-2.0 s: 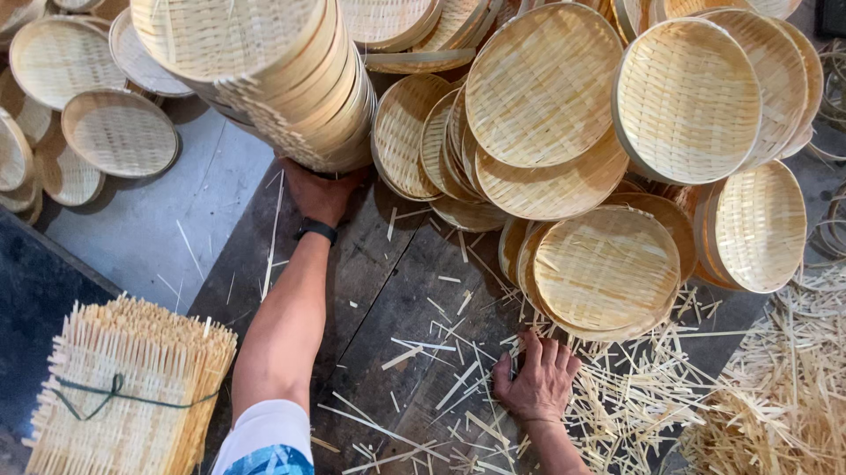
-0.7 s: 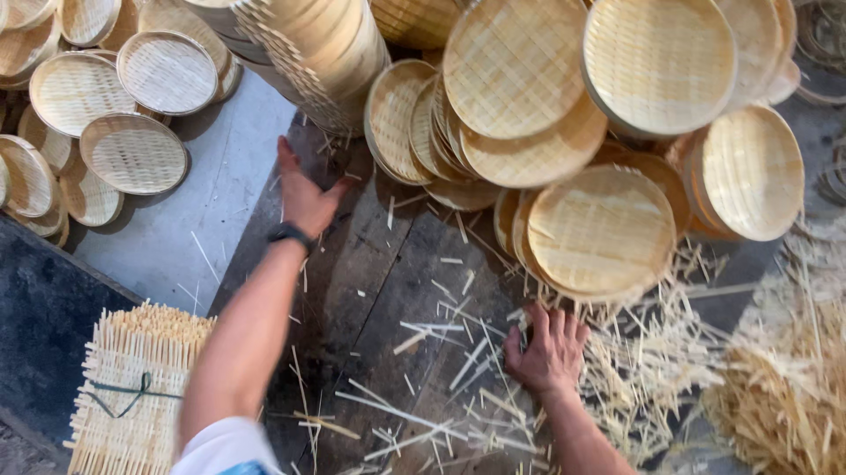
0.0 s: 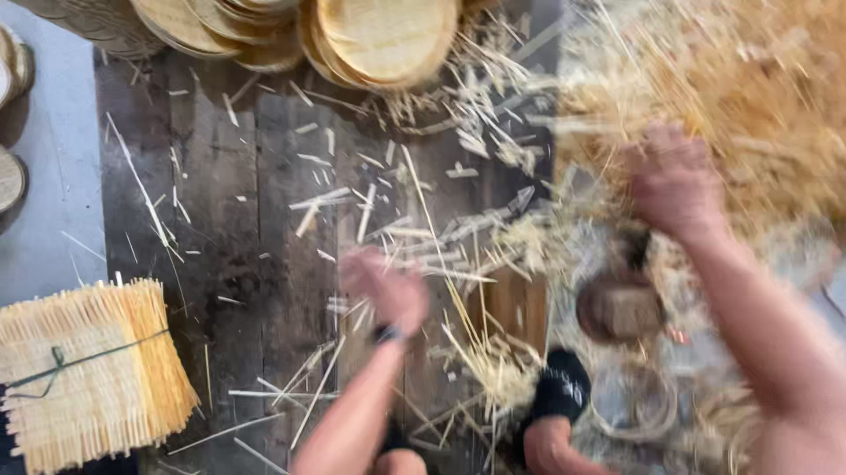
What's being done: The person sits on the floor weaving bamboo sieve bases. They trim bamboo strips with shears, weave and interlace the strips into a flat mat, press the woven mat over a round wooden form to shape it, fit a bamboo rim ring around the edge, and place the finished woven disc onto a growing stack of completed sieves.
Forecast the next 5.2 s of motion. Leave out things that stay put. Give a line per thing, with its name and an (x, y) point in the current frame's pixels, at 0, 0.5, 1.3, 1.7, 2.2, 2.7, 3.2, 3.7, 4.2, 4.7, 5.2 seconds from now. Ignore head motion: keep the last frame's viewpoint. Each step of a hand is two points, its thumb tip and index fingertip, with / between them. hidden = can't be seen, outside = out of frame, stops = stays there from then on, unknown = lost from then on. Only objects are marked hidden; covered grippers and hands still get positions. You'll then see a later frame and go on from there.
round wooden form with block handle: (621, 307) (621, 307) (621, 307) (621, 307) (621, 307) (621, 307) (621, 307) (621, 307) (621, 307) (618, 319) (511, 303)
left hand: (423, 263)/(362, 246) (303, 388)/(289, 332) outside outside outside outside (536, 297)/(528, 284) (485, 297)/(479, 291) (493, 305)/(488, 302) (499, 302)/(492, 290) (468, 279)/(470, 273)
right hand: (634, 182)/(620, 141) outside (643, 459)/(633, 437) (653, 460)/(649, 451) (758, 394)/(748, 392) outside outside (467, 416)/(478, 399) (499, 435)/(507, 405) (582, 328)/(639, 292) (600, 305)/(599, 292)

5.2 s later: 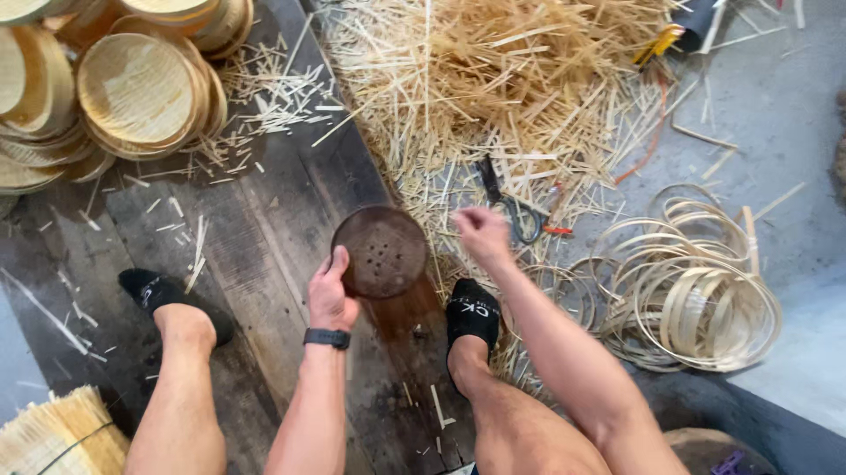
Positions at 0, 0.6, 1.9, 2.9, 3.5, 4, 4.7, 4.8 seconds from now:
stack of square woven bamboo mats: (59, 435) (59, 435) (59, 435) (59, 435) (59, 435) (120, 397) (118, 376) (108, 367)
dark green tie string: (77, 443) (77, 443) (104, 367) outside (120, 317) (401, 12) stops
round wooden form with block handle: (379, 252) (315, 256) stops
metal shears: (509, 205) (485, 199) (117, 312) hidden (483, 251) (494, 210) (478, 219) (478, 219)
left hand: (334, 249)/(346, 246) (147, 300)/(130, 288) (112, 359)/(112, 356) (56, 328)/(44, 315) (352, 181)/(371, 140) (186, 394)/(122, 388) (138, 408)/(98, 427) (128, 407)/(82, 413)
right hand: (456, 218)/(459, 209) (497, 234)/(512, 221) (192, 286)/(179, 242) (418, 230)/(436, 207) (485, 276)/(508, 268) (481, 235)/(500, 213) (448, 291)/(451, 284) (448, 291)/(451, 283)

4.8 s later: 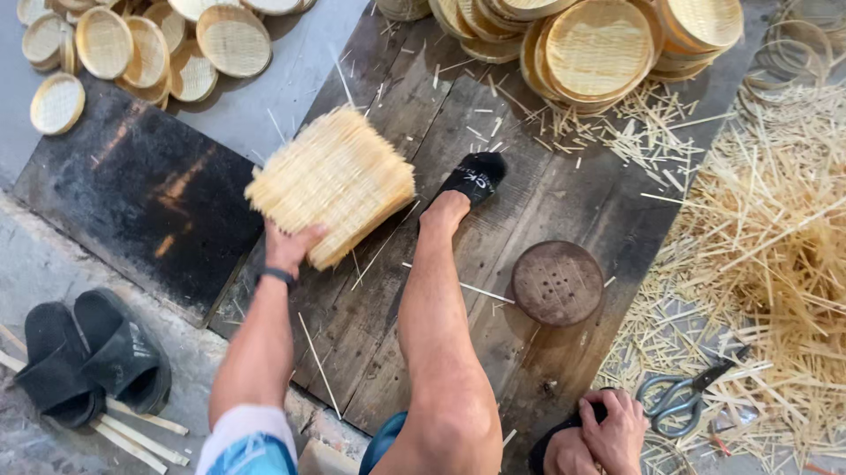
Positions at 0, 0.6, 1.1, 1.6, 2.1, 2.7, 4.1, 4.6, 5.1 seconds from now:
single woven bamboo mat: hidden (332, 164) (518, 199) (540, 291) (534, 316) (516, 307) (573, 333) stops
bamboo rim ring: hidden hidden hidden hidden hidden hidden (669, 456) (592, 441) (626, 342)
left hand: (328, 227)/(298, 197) (347, 224)/(333, 201) (495, 262)/(512, 252) (507, 278)/(496, 261) (502, 305)/(495, 301) (505, 358)/(501, 360) (643, 398)/(645, 396) (595, 307)/(570, 360) (564, 282)/(589, 301)
right hand: (582, 403)/(589, 401) (582, 394)/(590, 395) (651, 348)/(616, 340) (588, 320)/(591, 311) (586, 348)/(590, 341) (574, 346)/(579, 338) (709, 448)/(750, 439) (608, 400)/(612, 383) (710, 364)/(675, 355)

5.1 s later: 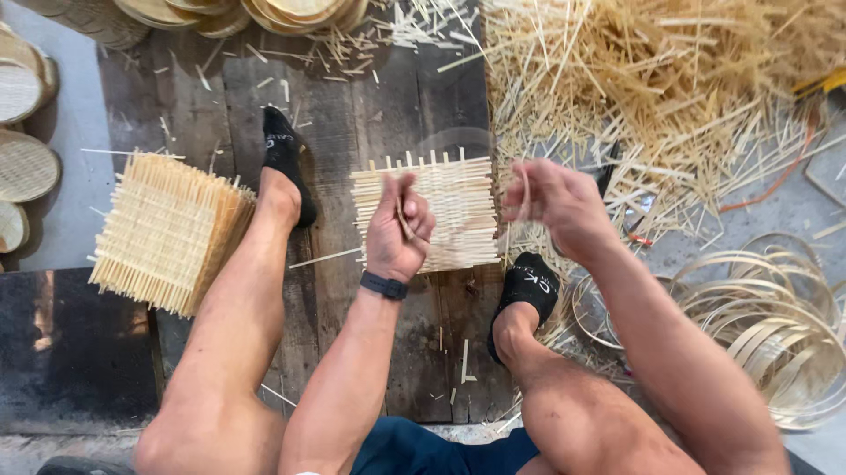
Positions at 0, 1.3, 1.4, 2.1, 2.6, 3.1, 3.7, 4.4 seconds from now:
bamboo rim ring: (463, 191) (428, 196) (427, 187) (438, 224) (427, 213) (427, 214) (431, 216) (441, 215)
left hand: (383, 175)/(415, 177) (343, 169)/(379, 179) (345, 182)/(379, 198) (374, 193)/(379, 195) (387, 213)/(381, 205) (389, 211)/(381, 204) (389, 215)/(381, 211) (422, 175)/(424, 171)
right hand: (532, 163)/(511, 175) (501, 153)/(488, 177) (509, 153)/(488, 175) (488, 191)/(487, 180) (468, 201)/(474, 190) (469, 200)/(475, 190) (470, 202)/(476, 192) (416, 266)/(408, 215)

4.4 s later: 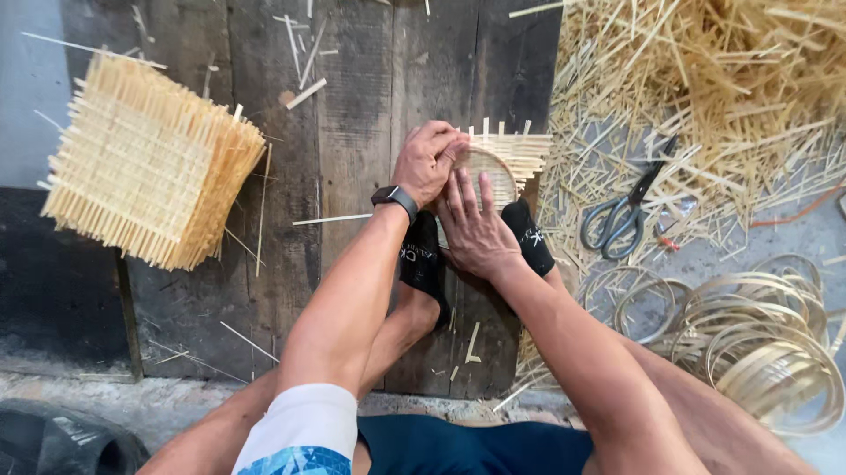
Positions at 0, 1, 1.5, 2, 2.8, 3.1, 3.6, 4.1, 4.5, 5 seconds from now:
round wooden form with block handle: hidden hidden (464, 202) (487, 192) (490, 203) (501, 213) stops
metal shears: (627, 208) (627, 208) (622, 199) (615, 253) (565, 228) (571, 215) (563, 206) (555, 202) stops
single woven bamboo mat: (482, 178) (475, 209) (493, 222) (518, 197) (515, 207) (528, 217) (533, 220) (525, 215) stops
bamboo rim ring: (476, 191) (459, 197) (464, 205) (486, 192) (489, 204) (500, 212) stops
left hand: (464, 144)/(465, 138) (470, 164)/(462, 138) (456, 250)/(457, 230) (501, 220)/(483, 152) (517, 229)/(471, 175) (513, 237)/(486, 178) (496, 241)/(506, 181) (518, 232)/(496, 185) (510, 244)/(511, 191) (509, 245)/(505, 186)
right hand: (436, 241)/(439, 186) (592, 131)/(581, 114) (595, 222)/(625, 221) (600, 260)/(598, 268) (559, 242)/(595, 232) (589, 225)/(604, 217) (571, 221)/(601, 202) (560, 220)/(594, 199) (564, 217)/(592, 200) (570, 214)/(590, 195)

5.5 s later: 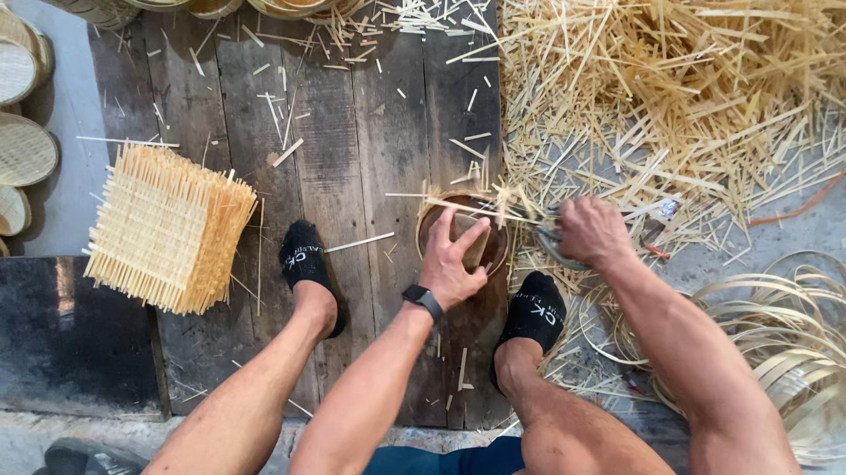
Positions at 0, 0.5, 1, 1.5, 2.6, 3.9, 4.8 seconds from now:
round wooden form with block handle: (464, 237) (460, 239) (462, 242) (460, 246) (468, 270) (450, 243) (488, 241)
metal shears: (542, 223) (541, 221) (551, 218) (540, 217) (597, 203) stops
single woven bamboo mat: (464, 235) (460, 236) (460, 239) (459, 244) (468, 270) (450, 243) (433, 224)
bamboo rim ring: (464, 237) (458, 239) (460, 242) (459, 245) (469, 267) (451, 244) (433, 224)
left hand: (483, 268)/(486, 220) (488, 263)/(466, 210) (488, 268)/(476, 221) (479, 276)/(477, 225) (466, 215)/(460, 210) (427, 264)/(428, 262) (398, 192)/(404, 204)
right hand: (548, 231)/(571, 215) (555, 228)/(577, 215) (562, 227)/(591, 214) (548, 237)/(577, 213) (499, 239)/(506, 232) (486, 267)/(480, 277) (494, 245)/(495, 231)

